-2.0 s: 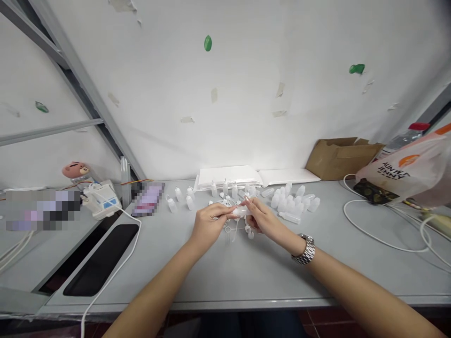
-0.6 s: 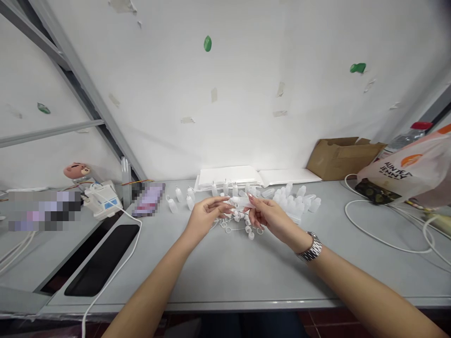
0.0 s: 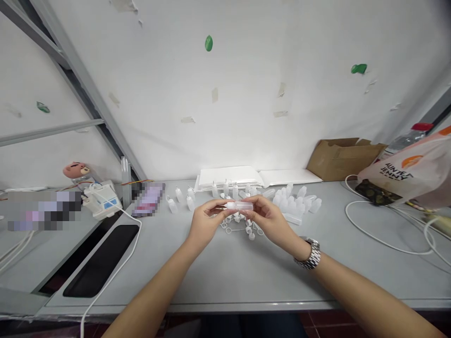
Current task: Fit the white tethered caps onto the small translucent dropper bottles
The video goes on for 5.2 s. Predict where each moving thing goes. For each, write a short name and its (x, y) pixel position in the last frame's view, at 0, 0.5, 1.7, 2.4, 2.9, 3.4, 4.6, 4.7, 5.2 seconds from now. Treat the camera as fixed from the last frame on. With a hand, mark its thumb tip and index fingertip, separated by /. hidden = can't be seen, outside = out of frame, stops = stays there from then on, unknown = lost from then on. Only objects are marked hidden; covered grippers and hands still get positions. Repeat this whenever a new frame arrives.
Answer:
small translucent dropper bottle: (242, 206) (248, 200) (243, 206) (244, 207) (243, 208) (244, 200) (161, 193) (166, 196) (179, 208)
white tethered cap: (230, 206) (236, 201) (230, 202) (230, 203) (230, 205) (233, 196) (168, 183) (169, 188) (177, 198)
left hand: (234, 209)/(233, 203) (233, 207)/(235, 205) (220, 197)/(224, 192) (221, 197)/(225, 194) (224, 199)/(228, 197) (223, 197)/(226, 188) (175, 185)/(170, 182) (175, 187)/(171, 186) (180, 201)/(179, 196)
right hand: (244, 209)/(242, 204) (247, 203)/(247, 202) (245, 212)/(245, 206) (247, 214)/(244, 206) (246, 214)/(243, 208) (246, 204)/(244, 208) (247, 200)/(239, 211) stops

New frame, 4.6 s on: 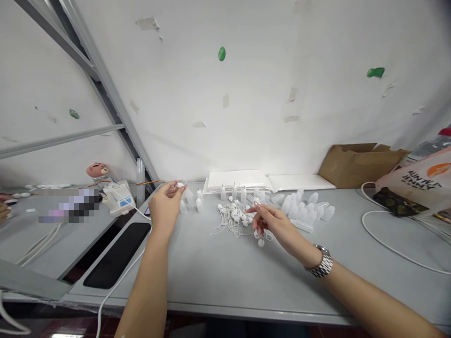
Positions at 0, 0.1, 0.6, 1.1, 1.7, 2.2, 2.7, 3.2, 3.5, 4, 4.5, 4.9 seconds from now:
small translucent dropper bottle: (173, 194) (177, 198) (189, 209) (190, 211) stops
white tethered cap: (180, 185) (181, 189) (187, 200) (190, 203) (190, 206) stops
small translucent dropper bottle: (302, 225) (302, 225) (302, 225) (302, 225) (300, 225) (299, 224) (293, 224) (278, 217) (271, 212) (255, 212) (249, 211) (250, 209)
thin white cap tether: hidden hidden hidden hidden hidden hidden hidden (225, 212) (227, 209) (228, 204) (237, 207) (236, 206)
left hand: (186, 187)/(182, 184) (186, 189)/(182, 187) (190, 203)/(189, 197) (193, 210)/(190, 201) (198, 189)/(189, 179) (224, 213)/(229, 208) (227, 214)/(226, 212) (227, 210)/(228, 212) (231, 207)/(230, 208) (228, 201)/(225, 203) (240, 210)/(240, 205) (238, 207)/(238, 204)
right hand: (256, 204)/(248, 215) (256, 205)/(248, 216) (255, 205)/(247, 216) (255, 205)/(248, 217) (267, 193)/(259, 199) (303, 217)/(301, 221) (301, 221)/(299, 228) (279, 219)/(281, 220) (271, 215)/(274, 216) (255, 209)/(251, 212) (254, 211)/(248, 212) (255, 210)/(251, 211)

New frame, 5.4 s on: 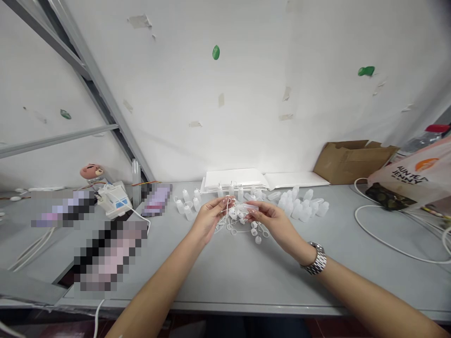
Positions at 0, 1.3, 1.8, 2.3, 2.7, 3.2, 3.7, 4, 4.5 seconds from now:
small translucent dropper bottle: (246, 207) (246, 211) (245, 211) (244, 209) (246, 211) (245, 213) (244, 215) stops
left hand: (229, 199)/(232, 198) (235, 204)/(234, 206) (233, 203)/(234, 204) (235, 204)/(236, 201) (239, 209)/(237, 202) (238, 208)/(237, 198) (239, 207)/(240, 208) (240, 209)/(244, 209) (240, 207)/(244, 210)
right hand: (250, 209)/(244, 204) (246, 214)/(245, 212) (246, 214)/(245, 213) (248, 213)/(245, 211) (247, 215)/(245, 212) (250, 210)/(246, 224) (247, 212)/(246, 222) (248, 214)/(251, 231) (248, 213)/(250, 229)

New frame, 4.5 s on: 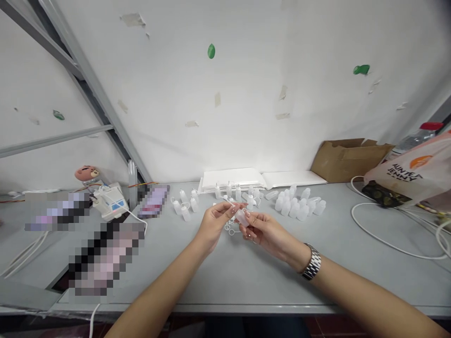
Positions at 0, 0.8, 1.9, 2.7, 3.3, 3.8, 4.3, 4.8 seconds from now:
small translucent dropper bottle: (242, 217) (240, 216) (254, 193) (249, 198) (248, 197) (246, 198) (238, 212) (239, 213)
thin white cap tether: (230, 204) (232, 206) (251, 177) (243, 178) (242, 177) (240, 179) (226, 198) (225, 200)
left hand: (237, 207)/(241, 210) (235, 205)/(242, 205) (232, 213)/(236, 209) (242, 225)/(244, 222) (243, 223)/(242, 223) (234, 205)/(231, 205) (229, 204)/(229, 200) (231, 203)/(234, 201)
right hand: (245, 213)/(247, 229) (240, 217)/(241, 224) (261, 196)/(255, 204) (255, 201)/(258, 215) (254, 201)/(257, 216) (253, 202)/(254, 217) (242, 215)/(243, 226) (241, 216)/(246, 225)

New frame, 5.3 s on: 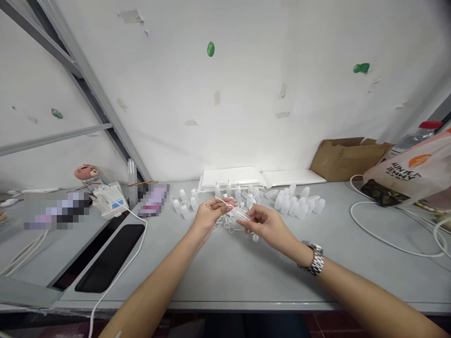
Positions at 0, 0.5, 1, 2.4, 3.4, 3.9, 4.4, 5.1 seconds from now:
left hand: (233, 207)/(230, 201) (234, 207)/(230, 199) (233, 206)/(229, 196) (234, 209)/(230, 201) (233, 204)/(233, 205) (237, 208)/(235, 206) (235, 205)/(235, 204) (223, 197)/(223, 191)
right hand: (240, 221)/(247, 223) (247, 207)/(247, 216) (247, 206)/(245, 210) (248, 202)/(250, 223) (242, 215)/(245, 215) (248, 203)/(252, 228) (244, 207)/(249, 220) (249, 204)/(257, 228)

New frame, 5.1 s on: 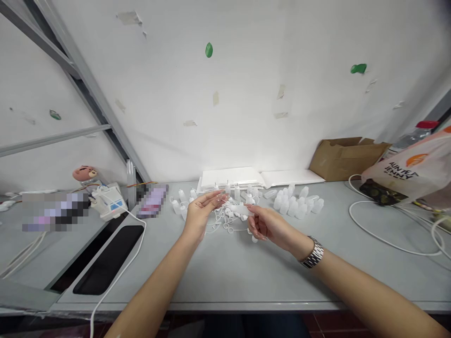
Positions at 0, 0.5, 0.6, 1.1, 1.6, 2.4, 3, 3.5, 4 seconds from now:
left hand: (222, 197)/(222, 192) (223, 198)/(224, 199) (223, 198)/(225, 200) (224, 198)/(226, 201) (225, 200)/(227, 202) (220, 196)/(225, 196) stops
right hand: (248, 204)/(256, 228) (248, 203)/(254, 230) (248, 203)/(254, 231) (248, 204)/(254, 229) (247, 206)/(253, 230) (248, 204)/(249, 228) (248, 205)/(249, 229) (245, 207)/(245, 229) (247, 206)/(246, 228)

